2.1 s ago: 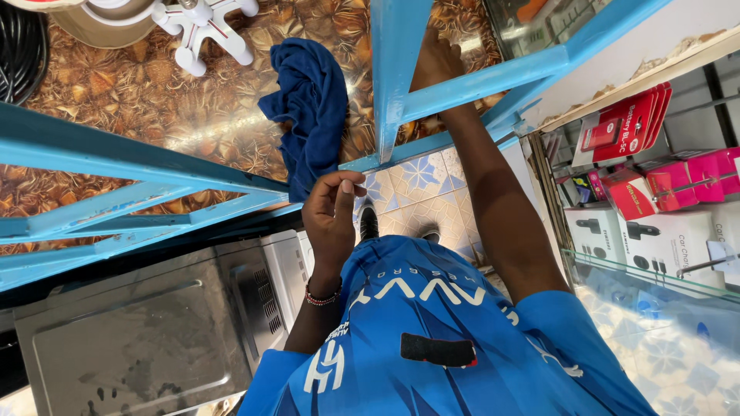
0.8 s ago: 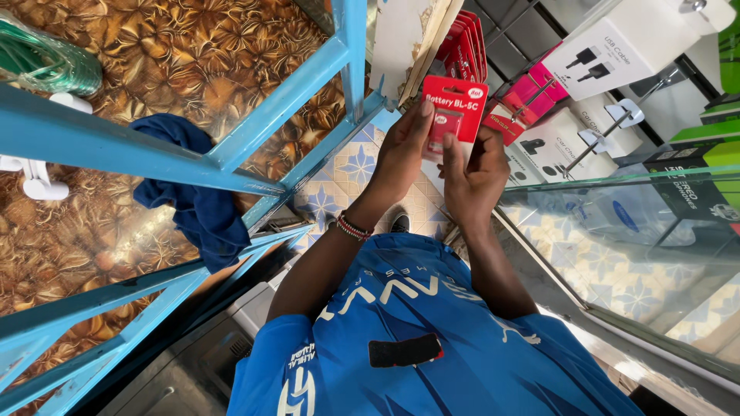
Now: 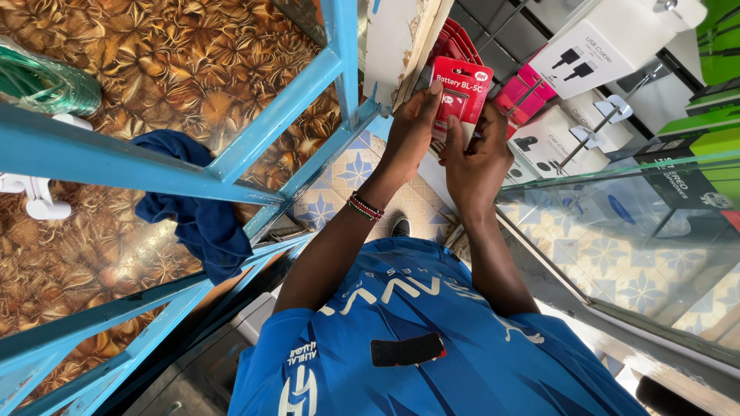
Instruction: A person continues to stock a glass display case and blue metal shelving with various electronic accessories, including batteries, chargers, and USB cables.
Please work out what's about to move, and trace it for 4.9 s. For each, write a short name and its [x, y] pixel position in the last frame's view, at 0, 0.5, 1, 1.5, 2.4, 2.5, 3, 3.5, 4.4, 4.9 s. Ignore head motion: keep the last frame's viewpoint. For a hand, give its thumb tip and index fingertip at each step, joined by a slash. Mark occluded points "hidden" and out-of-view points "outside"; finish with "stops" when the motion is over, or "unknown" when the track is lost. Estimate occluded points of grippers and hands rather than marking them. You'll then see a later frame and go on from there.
dark blue cloth: [197, 210] [197, 210] [197, 210] [197, 210] [197, 176] [190, 167] [204, 165] [259, 250] [387, 193] [413, 169]
red BL-5C battery pack: [459, 97] [463, 68] stops
white USB cable box: [598, 49] [598, 49] [598, 49] [598, 49] [598, 49] [598, 49] [598, 49] [587, 86] [369, 220] [365, 187]
left hand: [438, 90]/[452, 95] [429, 123]/[406, 114] [472, 88]/[470, 58] [380, 176]/[387, 156] [190, 209]/[194, 195] [186, 207]/[191, 194] [227, 193]/[210, 182] [270, 268]/[225, 285] [372, 232]/[374, 200] [390, 205]/[369, 165]
right hand: [457, 123]/[481, 110] [461, 172]/[458, 164] [436, 184]/[433, 171] [410, 188]/[399, 183] [372, 210]/[364, 203] [380, 206]/[373, 200] [500, 94]/[649, 100] [519, 98]/[646, 77] [407, 219]/[396, 172] [415, 187]/[412, 174]

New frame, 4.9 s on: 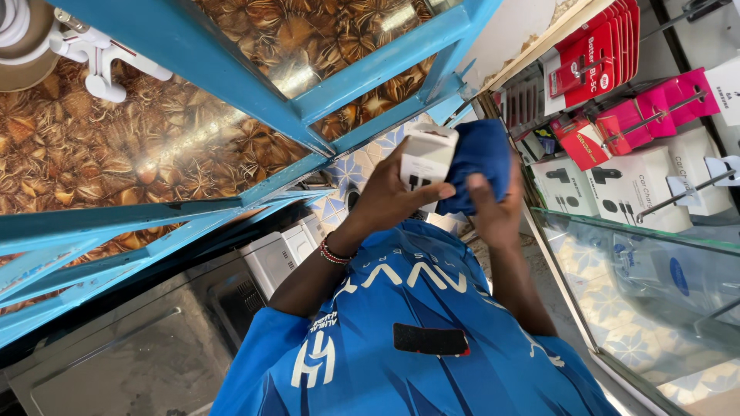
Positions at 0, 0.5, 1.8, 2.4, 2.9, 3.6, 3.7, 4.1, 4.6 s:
dark blue cloth: [480, 162] [479, 169] [496, 159] [443, 153] [409, 153] [426, 169] [417, 178] [449, 171] [460, 183]
white USB cable box: [427, 165] [412, 154] [427, 167] [418, 134] [376, 124] [387, 159] [367, 150] [374, 87] [375, 80]
left hand: [449, 192]/[437, 143] [441, 175]/[418, 134] [436, 178]/[431, 141] [391, 131]/[453, 125] [369, 134]/[401, 128] [387, 157]/[384, 124] [386, 149]/[386, 119] [401, 100]/[330, 89] [383, 102]/[353, 91]
right hand: [476, 181]/[477, 166] [487, 184]/[516, 158] [505, 168]/[517, 134] [420, 204]/[408, 188] [419, 214]/[400, 203] [405, 210]/[428, 153] [403, 214]/[417, 159] [431, 202]/[457, 164] [460, 204]/[461, 170]

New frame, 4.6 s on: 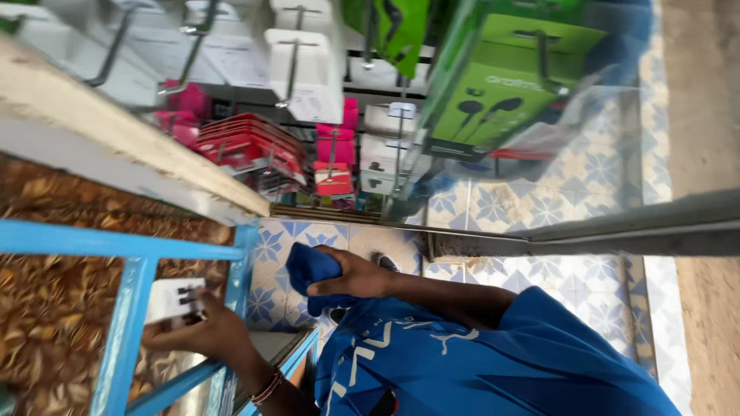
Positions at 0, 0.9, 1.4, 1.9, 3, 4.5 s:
dark blue cloth: [314, 275] [362, 259] [374, 259] [336, 269] [312, 284] [259, 339]
white USB cable box: [175, 300] hidden hidden hidden [156, 304] [156, 304]
white USB cable box: [305, 75] [312, 55] [271, 185] [243, 272] [312, 275] hidden
left hand: [202, 299]/[165, 325] [379, 85]/[306, 36] unknown
right hand: [314, 298]/[305, 268] [358, 283]/[353, 255] [373, 278]/[359, 246] [339, 316]/[319, 249] [324, 300]/[294, 290] [297, 359]/[256, 345]

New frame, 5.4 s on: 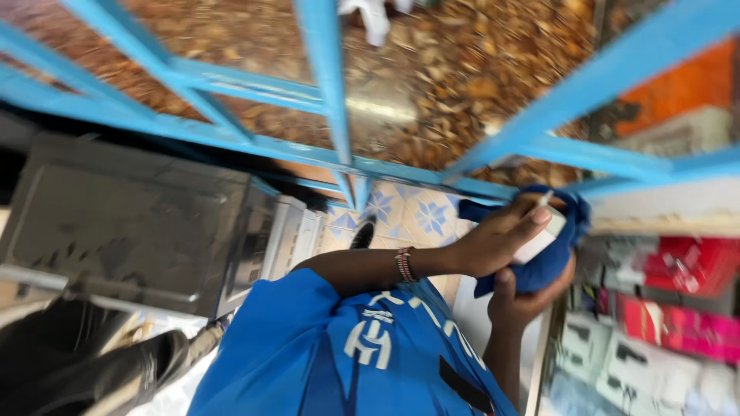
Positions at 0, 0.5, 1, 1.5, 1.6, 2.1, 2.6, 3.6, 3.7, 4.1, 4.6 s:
dark blue cloth: [549, 252] [513, 251] [512, 253] [511, 261] [508, 263] [506, 273] [507, 283] [523, 311] [529, 313] [523, 296] [570, 303]
white USB cable box: [539, 233] [519, 201] [518, 197] [493, 233] [492, 232] [436, 98] [524, 114] [512, 101] stops
white USB cable box: hidden hidden hidden hidden hidden hidden hidden outside outside outside [571, 260]
left hand: [550, 236]/[558, 205] [537, 187]/[541, 173] [521, 202]/[526, 183] [504, 252]/[513, 223] [508, 258]/[510, 224] [469, 116]/[433, 86] [517, 121]/[524, 98] outside outside outside [570, 287]/[599, 253]
right hand: [508, 281]/[570, 253] [494, 265]/[526, 252] [479, 273]/[503, 250] [501, 268]/[518, 242] [505, 274]/[522, 251] [513, 282]/[534, 259] [504, 293]/[525, 271] [514, 318]/[549, 307] [517, 320]/[550, 310] [511, 302]/[542, 289] [549, 310]/[595, 311]

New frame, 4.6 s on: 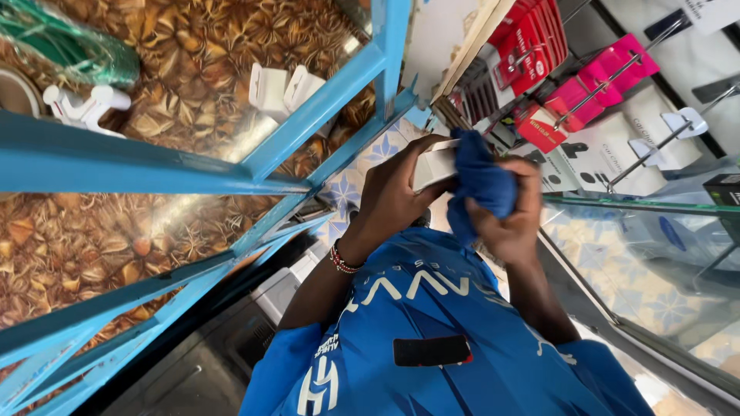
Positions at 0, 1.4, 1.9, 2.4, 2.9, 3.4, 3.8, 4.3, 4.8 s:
dark blue cloth: [480, 185] [442, 160] [460, 150] [431, 200] [440, 168] [409, 245] [418, 208] [429, 218] [441, 200]
white USB cable box: [436, 165] [422, 148] [435, 161] [404, 149] [411, 156] [367, 206] [165, 176] [247, 100] [239, 105]
left hand: [455, 189]/[447, 139] [419, 182]/[411, 122] [429, 183]/[421, 128] [393, 165]/[389, 117] [437, 203]/[407, 140] [380, 254]/[363, 194] [187, 184]/[155, 191] [237, 133]/[220, 97] [370, 299]/[370, 261]
right hand: [471, 207]/[503, 172] [427, 191]/[452, 135] [445, 185]/[462, 149] [446, 231]/[425, 213] [434, 209]/[457, 149] [407, 240]/[392, 202] [430, 201]/[422, 178] [446, 206]/[441, 185] [481, 183]/[453, 179]

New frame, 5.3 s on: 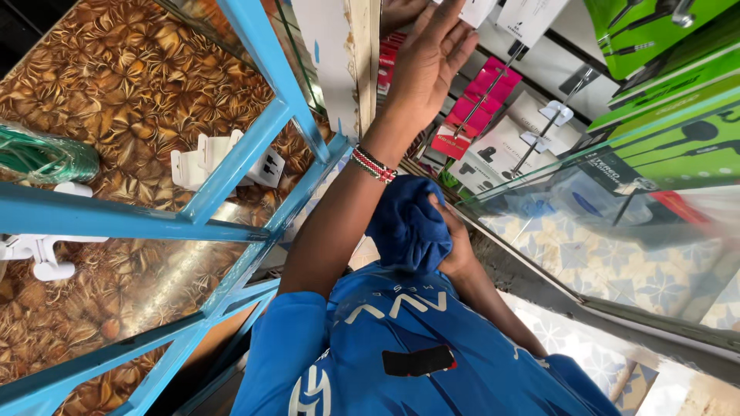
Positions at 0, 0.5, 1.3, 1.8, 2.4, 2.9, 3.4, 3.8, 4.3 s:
dark blue cloth: [409, 225] [424, 219] [421, 190] [380, 182] [388, 184] [376, 188] [376, 190] [385, 189] [368, 195]
slim white accessory box: [474, 10] [450, 21] [359, 189] [348, 197] [351, 206] [354, 215] [356, 212] [360, 201] [342, 183]
left hand: [455, 17]/outside [431, 54]/[446, 29] [375, 216]/[351, 193] [373, 219]/[360, 167] [367, 224]/[361, 168] [366, 231]/[361, 171] [372, 227]/[363, 170] [368, 220]/[354, 166] [361, 208]/[339, 157]
right hand: [431, 207]/[415, 199] [447, 202]/[427, 194] [426, 220]/[425, 183] [390, 208]/[382, 215] [396, 195]/[388, 200] [387, 206]/[375, 218] [390, 202]/[385, 217] [404, 201]/[393, 207] [385, 231]/[371, 229]

